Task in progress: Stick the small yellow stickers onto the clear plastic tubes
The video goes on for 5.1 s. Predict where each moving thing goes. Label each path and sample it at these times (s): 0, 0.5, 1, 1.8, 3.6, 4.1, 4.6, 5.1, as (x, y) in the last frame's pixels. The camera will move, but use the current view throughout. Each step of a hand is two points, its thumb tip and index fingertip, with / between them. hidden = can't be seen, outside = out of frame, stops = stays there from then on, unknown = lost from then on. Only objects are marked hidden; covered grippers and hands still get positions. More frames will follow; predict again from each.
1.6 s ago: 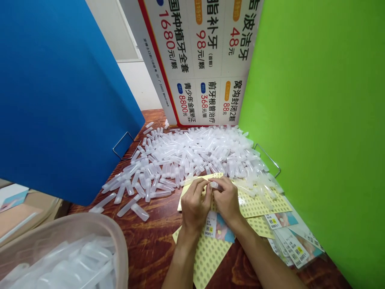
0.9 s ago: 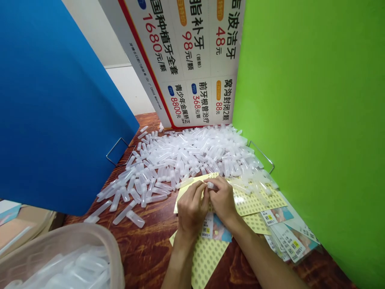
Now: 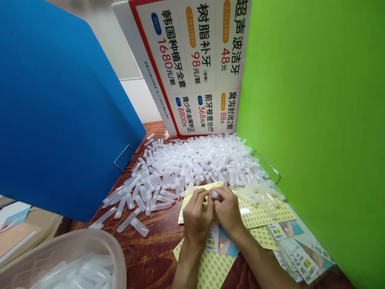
yellow sticker sheet: (200, 200) (200, 200) (200, 200) (200, 200) (214, 200) (207, 198) (207, 193) (213, 195)
left hand: (208, 195)/(211, 193) (209, 196)/(212, 193) (210, 196)/(213, 193) (214, 196)/(216, 190) (212, 206)/(214, 189) (221, 212)/(214, 191) (216, 202)/(211, 184) (215, 200)/(214, 189)
right hand: (217, 198)/(207, 194) (216, 197)/(207, 193) (218, 197)/(207, 193) (219, 198)/(209, 194) (188, 199)/(182, 199) (220, 173)/(215, 175) (213, 186)/(212, 184) (217, 190)/(214, 192)

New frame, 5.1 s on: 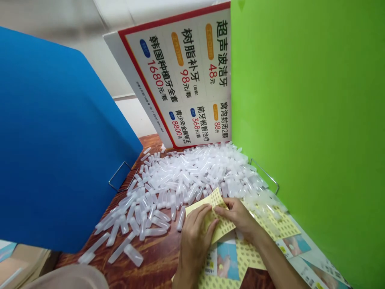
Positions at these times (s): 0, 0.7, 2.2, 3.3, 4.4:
clear plastic tube: (239, 233) hidden hidden hidden (231, 199)
yellow sticker sheet: (211, 215) (204, 224) (205, 221) (206, 220) (209, 218)
left hand: (213, 220)/(212, 208) (210, 216)/(214, 215) (207, 215)/(211, 217) (210, 217)/(213, 220) (206, 216)/(209, 217)
right hand: (213, 210)/(212, 211) (209, 215)/(213, 208) (209, 213)/(212, 207) (211, 212)/(212, 204) (221, 196)/(221, 187)

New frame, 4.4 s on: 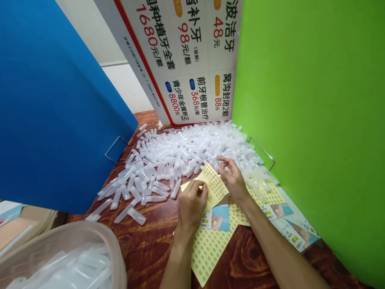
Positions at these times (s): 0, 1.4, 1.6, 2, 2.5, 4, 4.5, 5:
clear plastic tube: (227, 171) (211, 182) (211, 181) (211, 181) (211, 182) (23, 283) hidden hidden
yellow sticker sheet: (206, 187) (200, 192) (200, 192) (200, 192) (200, 192) hidden (208, 201) (207, 193)
right hand: (219, 168)/(219, 160) (212, 185)/(204, 184) (212, 186)/(203, 184) (212, 186)/(204, 185) (213, 185)/(203, 185) (51, 280)/(25, 271) (235, 186)/(233, 183) (218, 175)/(217, 177)

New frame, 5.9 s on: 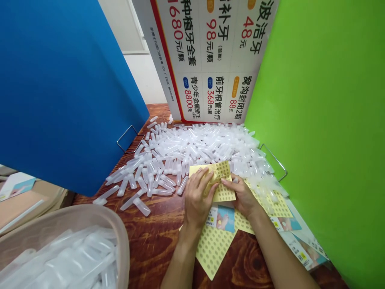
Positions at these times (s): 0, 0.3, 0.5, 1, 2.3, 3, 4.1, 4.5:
left hand: (214, 183)/(214, 172) (218, 185)/(218, 174) (223, 189)/(220, 172) (218, 185)/(220, 176) (209, 182)/(210, 180) (211, 183)/(212, 181) (216, 184)/(219, 181) (217, 186)/(217, 183)
right hand: (221, 180)/(218, 176) (222, 177)/(219, 173) (225, 173)/(222, 169) (219, 180)/(218, 176) (230, 170)/(229, 173) (228, 171)/(227, 176) (222, 179)/(228, 186) (220, 184)/(223, 182)

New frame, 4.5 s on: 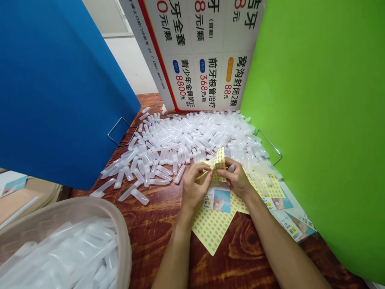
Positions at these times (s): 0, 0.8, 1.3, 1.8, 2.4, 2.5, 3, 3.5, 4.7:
right hand: (216, 170)/(219, 169) (215, 171)/(215, 167) (214, 170)/(215, 167) (215, 169)/(215, 167) (214, 169)/(213, 165) (214, 169)/(213, 165) (214, 169)/(212, 165) (214, 169)/(212, 164) (216, 164)/(217, 168)

